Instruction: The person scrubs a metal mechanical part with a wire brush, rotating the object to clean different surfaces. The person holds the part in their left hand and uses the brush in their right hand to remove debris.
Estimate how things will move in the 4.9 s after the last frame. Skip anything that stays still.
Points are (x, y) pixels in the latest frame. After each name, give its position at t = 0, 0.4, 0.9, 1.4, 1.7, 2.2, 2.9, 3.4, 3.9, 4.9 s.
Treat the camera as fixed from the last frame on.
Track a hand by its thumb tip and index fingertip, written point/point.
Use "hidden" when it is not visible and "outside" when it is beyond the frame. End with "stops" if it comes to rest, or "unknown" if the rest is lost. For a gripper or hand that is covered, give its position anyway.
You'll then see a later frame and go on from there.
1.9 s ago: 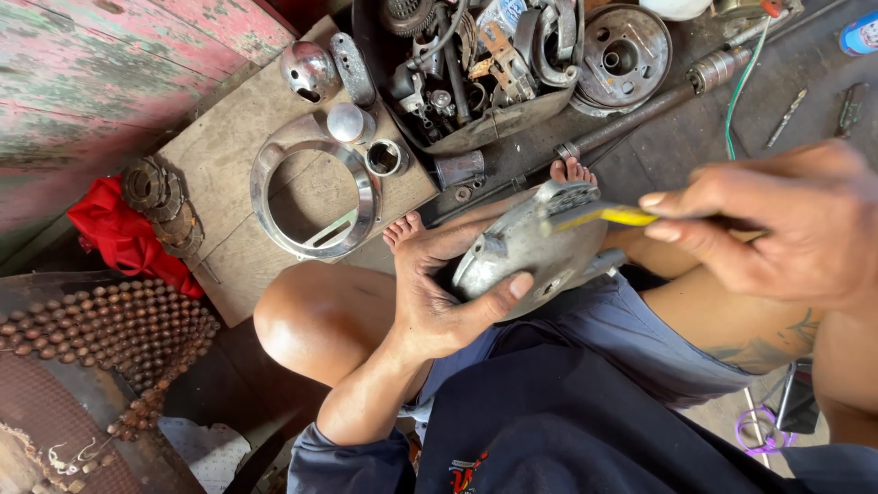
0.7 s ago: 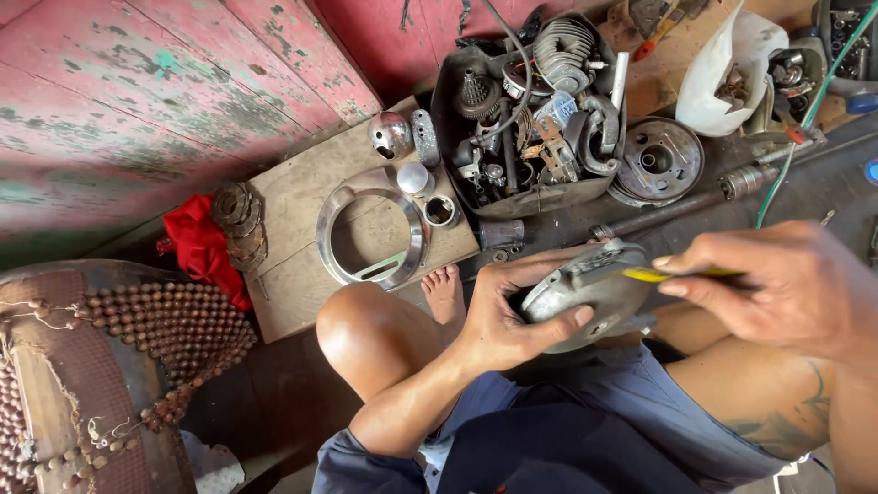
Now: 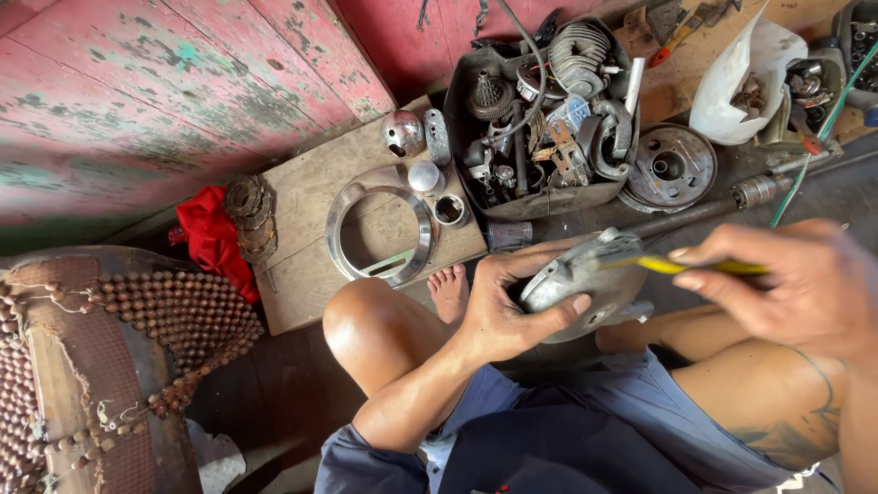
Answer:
round gray metal engine cover: (587, 284) (587, 284) (592, 286) (586, 276) (591, 279) (585, 271) (557, 245) (557, 252) (552, 249) (547, 244)
yellow-handled wire brush: (672, 266) (671, 260) (659, 278) (653, 278) (666, 277) (675, 258) (622, 244) (639, 249) (613, 252) (639, 244)
left hand: (588, 300)/(593, 252) (590, 301)/(596, 257) (596, 306)/(602, 260) (590, 300)/(597, 253) (597, 306)/(602, 261) (585, 295)/(584, 249) (580, 262)/(563, 230) (578, 268)/(567, 236) (575, 264)/(561, 228) (566, 261)/(551, 220)
right hand: (682, 280)/(679, 264) (682, 277)/(683, 264) (670, 298)/(664, 281) (668, 298)/(650, 283) (682, 292)/(668, 275) (684, 268)/(676, 263) (650, 275)/(639, 262) (658, 265)/(643, 251) (637, 287)/(635, 273) (654, 269)/(647, 250)

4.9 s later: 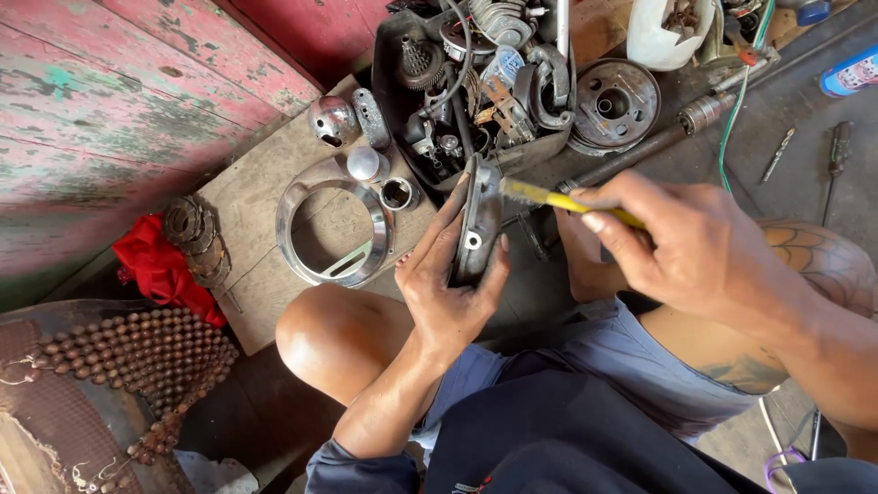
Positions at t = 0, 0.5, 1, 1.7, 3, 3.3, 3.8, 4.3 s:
round gray metal engine cover: (477, 224) (484, 217) (460, 217) (523, 242) (518, 238) (516, 232) (499, 224) (488, 223)
yellow-handled wire brush: (573, 204) (571, 163) (548, 208) (552, 195) (556, 197) (631, 156) (593, 185) (566, 219)
left hand: (500, 237)/(477, 197) (507, 230)/(492, 210) (501, 230)/(482, 253) (540, 264)/(530, 240) (541, 272)/(526, 275) (529, 267)/(507, 271) (510, 256)/(497, 248) (510, 245)/(508, 235)
right hand: (592, 228)/(582, 210) (596, 188)/(599, 185) (562, 227)/(551, 213) (545, 229)/(528, 176) (558, 243)/(533, 181) (631, 221)/(600, 131) (609, 213)/(601, 157) (605, 244)/(598, 235)

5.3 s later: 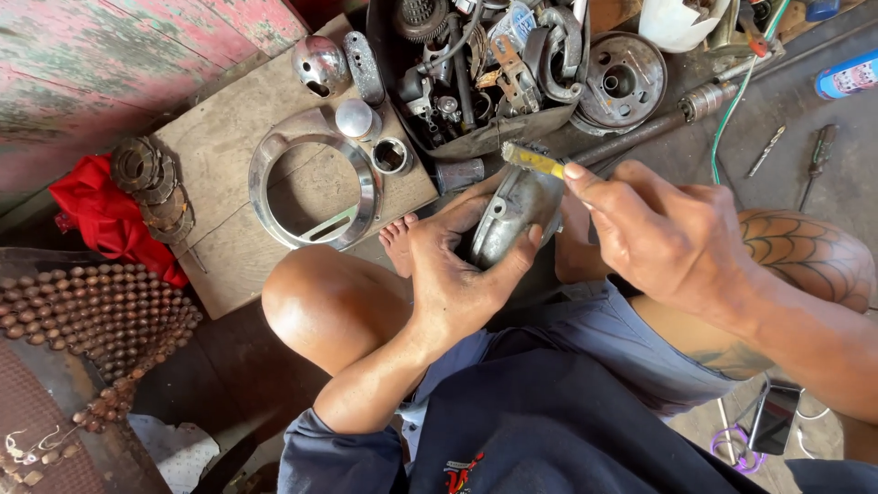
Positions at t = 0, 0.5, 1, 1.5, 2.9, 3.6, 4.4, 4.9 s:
round gray metal engine cover: (519, 213) (525, 209) (521, 212) (502, 190) (523, 200) (531, 200) (519, 194) (520, 196)
yellow-handled wire brush: (569, 174) (584, 169) (578, 182) (606, 192) (598, 240) (606, 224) (576, 238) (588, 201)
left hand: (535, 229)/(528, 204) (542, 225)/(534, 197) (538, 228)/(528, 217) (535, 220)/(508, 240) (539, 236)/(531, 207) (554, 234)/(539, 218) (536, 228)/(529, 199) (545, 219)/(528, 212)
right hand: (603, 188)/(580, 176) (596, 191)/(602, 177) (592, 199)/(594, 192) (630, 215)/(629, 198) (622, 254)/(594, 249) (627, 237)/(601, 228) (600, 270)/(582, 243) (616, 235)/(611, 214)

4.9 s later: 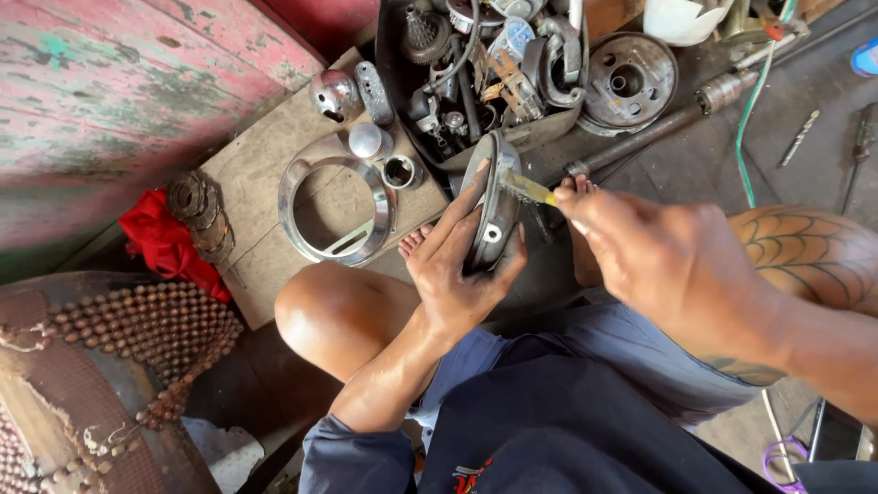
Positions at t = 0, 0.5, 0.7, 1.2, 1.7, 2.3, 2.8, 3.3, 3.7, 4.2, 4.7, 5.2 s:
round gray metal engine cover: (491, 202) (498, 200) (485, 196) (481, 198) (492, 200) (497, 193) (492, 191) (499, 198) (490, 195) (484, 188) (470, 185) (479, 196)
yellow-handled wire brush: (558, 202) (583, 220) (549, 233) (566, 230) (570, 223) (552, 254) (554, 237) (570, 212) (558, 245) (551, 241) (560, 202) (558, 192)
left hand: (516, 222)/(500, 216) (519, 230)/(506, 228) (510, 226)/(494, 211) (506, 231)/(489, 223) (512, 233)/(490, 235) (529, 247)/(483, 239) (522, 230)/(492, 228) (516, 232)/(489, 245) (516, 232)/(486, 238) (514, 229)/(483, 235) (498, 217)/(472, 227) (503, 224)/(474, 247)
right hand: (588, 233)/(580, 213) (609, 242)/(605, 229) (583, 270)/(563, 244) (586, 251)/(562, 235) (590, 240)/(589, 239) (594, 283)/(569, 261) (607, 267)/(566, 243) (612, 243)/(597, 231) (603, 279)/(587, 266) (592, 274)/(575, 256) (606, 237)/(598, 224) (587, 219)/(586, 214)

